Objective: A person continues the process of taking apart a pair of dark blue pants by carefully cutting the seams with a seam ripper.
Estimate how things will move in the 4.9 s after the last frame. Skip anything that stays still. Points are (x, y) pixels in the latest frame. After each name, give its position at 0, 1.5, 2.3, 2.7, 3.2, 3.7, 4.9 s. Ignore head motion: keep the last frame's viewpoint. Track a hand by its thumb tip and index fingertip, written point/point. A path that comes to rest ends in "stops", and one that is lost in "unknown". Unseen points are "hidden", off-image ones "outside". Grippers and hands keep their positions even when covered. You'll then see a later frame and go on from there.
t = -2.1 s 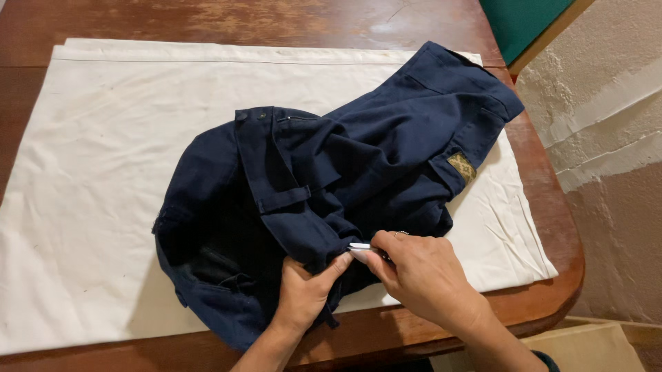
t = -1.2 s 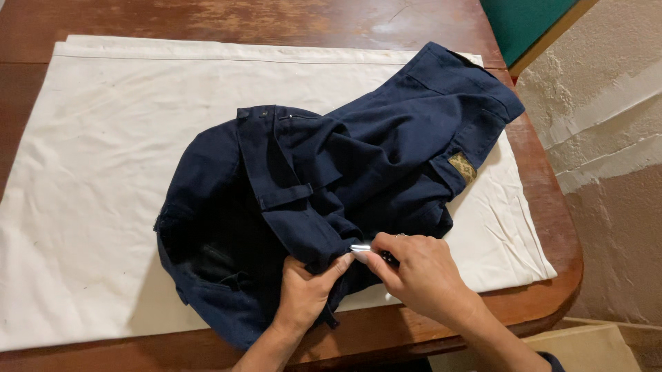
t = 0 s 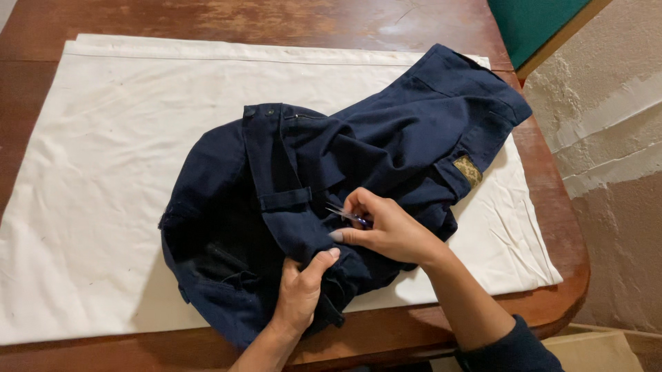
thread snips with dark handle: (357, 218) (366, 223) (358, 225) (361, 229) (368, 234) (376, 242) (359, 258)
left hand: (336, 249)/(339, 239) (338, 267)/(330, 271) (333, 245)/(337, 244) (321, 238)/(330, 234) (314, 234)/(325, 228) (335, 244)/(335, 241) (328, 245)/(322, 236)
right hand: (335, 237)/(346, 218) (351, 234)/(370, 240) (341, 233)/(341, 241) (344, 237)/(346, 240) (344, 254)/(353, 246) (359, 253)/(356, 244) (352, 261)/(362, 292)

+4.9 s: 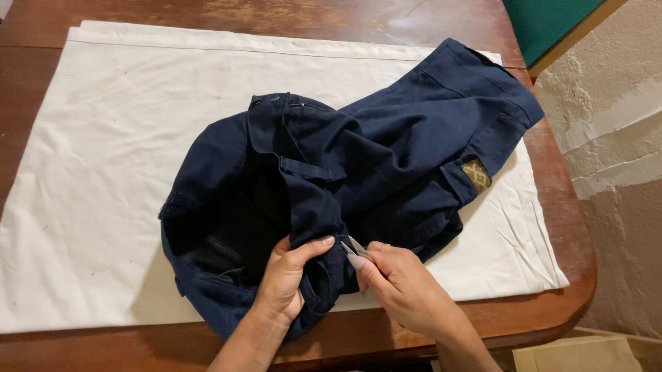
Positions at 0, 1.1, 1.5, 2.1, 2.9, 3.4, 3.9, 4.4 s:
dark blue pants with gold trim: (341, 182) (341, 182) (341, 181) (342, 181) (342, 182) (345, 187) (344, 188) (375, 149)
thread snips with dark handle: (364, 256) (364, 257) (363, 256) (363, 250) (393, 240) (472, 250) (473, 219) (643, 62)
left hand: (332, 242)/(327, 232) (329, 239)/(324, 229) (330, 241)/(322, 231) (308, 220)/(326, 219) (280, 208)/(302, 197) (294, 306)/(286, 259) (199, 336)/(234, 268) (198, 264)/(191, 277)
right hand: (356, 259)/(367, 290) (356, 260)/(365, 292) (356, 260)/(365, 293) (356, 245)/(360, 283) (378, 236)/(370, 263) (428, 243)/(440, 242) (450, 217)/(449, 228) (606, 48)/(615, 60)

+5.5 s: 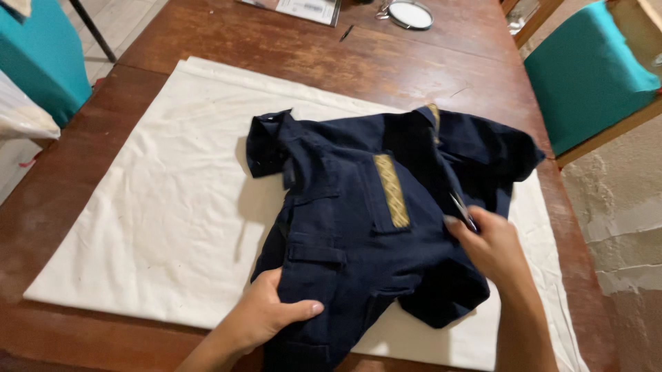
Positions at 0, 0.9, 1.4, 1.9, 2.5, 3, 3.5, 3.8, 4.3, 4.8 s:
thread snips with dark handle: (465, 217) (383, 255) (380, 254) (376, 252) (386, 249) (382, 252) stops
left hand: (322, 306)/(321, 285) (338, 265)/(335, 256) (316, 247)/(329, 254) (345, 262)/(331, 256) (346, 268)/(322, 259) (346, 275)/(333, 258) (344, 282)/(334, 260) (345, 285)/(340, 263) (349, 264)/(335, 266) (345, 265)/(331, 266)
right hand: (450, 220)/(462, 237) (378, 264)/(402, 270) (375, 263)/(398, 271) (368, 262)/(394, 268) (378, 258)/(399, 266) (371, 263)/(397, 270) (373, 265)/(400, 270) (370, 263)/(399, 268) (373, 263)/(388, 269) (376, 265)/(391, 269)

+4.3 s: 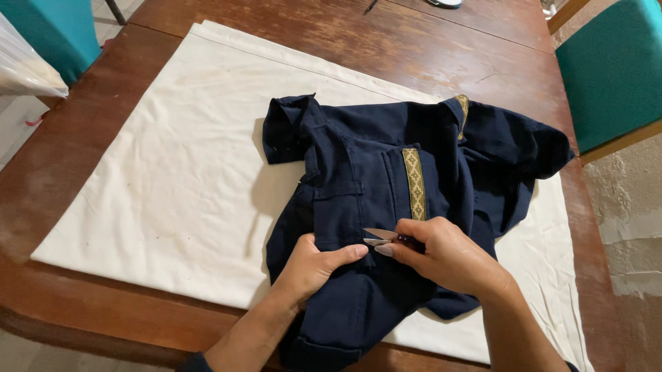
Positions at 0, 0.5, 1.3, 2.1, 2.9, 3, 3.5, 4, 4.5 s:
dark blue pants with gold trim: (395, 206) (395, 206) (395, 205) (396, 203) (396, 192) (395, 191) (388, 174) (394, 183) (397, 207)
thread snips with dark handle: (396, 239) (397, 240) (388, 239) (379, 229) (386, 206) (386, 206) (376, 192) (373, 197) (370, 280)
left hand: (364, 247)/(348, 249) (359, 248)/(343, 248) (367, 249)/(354, 245) (367, 256)/(364, 243) (372, 227)/(360, 218) (371, 224)/(359, 218) (368, 230)/(355, 222) (368, 238)/(355, 232) (330, 229)/(331, 212)
right hand: (388, 248)/(403, 256) (391, 251)/(406, 256) (381, 250)/(397, 254) (367, 236)/(389, 245) (374, 215)/(382, 229) (375, 215)/(384, 229) (366, 197)/(373, 212) (366, 205)/(371, 218) (360, 291)/(385, 293)

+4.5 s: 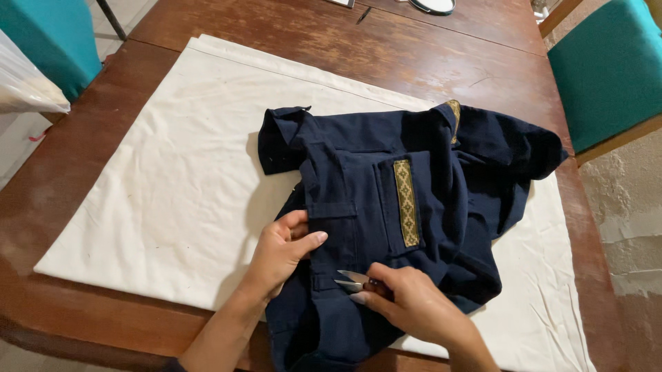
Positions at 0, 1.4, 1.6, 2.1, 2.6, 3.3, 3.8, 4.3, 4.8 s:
dark blue pants with gold trim: (391, 212) (396, 202) (395, 203) (393, 204) (393, 204) (392, 206) (403, 208) (405, 217) (400, 195)
thread snips with dark handle: (366, 284) (372, 250) (372, 250) (368, 252) (360, 252) (377, 277) (359, 334) (401, 256) (427, 261)
left hand: (325, 235)/(327, 218) (338, 223)/(349, 207) (341, 214)/(350, 207) (339, 215)/(347, 212) (338, 216)/(348, 211) (346, 212)/(350, 213) (364, 223)/(341, 223) (357, 262)/(346, 255) (407, 256)/(414, 254)
right hand: (357, 296)/(381, 297) (383, 223)/(357, 248) (381, 224)/(358, 248) (377, 228)/(356, 249) (361, 230)/(347, 248) (383, 254)/(359, 281) (331, 351)/(361, 333) (381, 275)/(402, 252) (380, 229)/(359, 197)

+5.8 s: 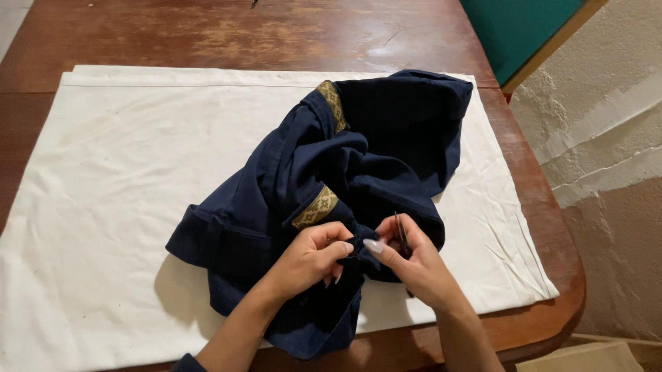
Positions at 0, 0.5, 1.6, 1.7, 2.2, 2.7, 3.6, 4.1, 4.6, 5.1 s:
thread snips with dark handle: (401, 239) (393, 246) (397, 271) (395, 270) (393, 270) (393, 267) (389, 267) (390, 271) (392, 278) (392, 269)
right hand: (370, 244)/(380, 241) (366, 243)/(363, 242) (394, 253)/(372, 286) (389, 251)/(378, 285) (385, 251)/(385, 284) (385, 248)/(383, 280) (382, 254)/(387, 279) (380, 257)/(392, 284) (386, 258)/(384, 293) (383, 247)/(383, 281)

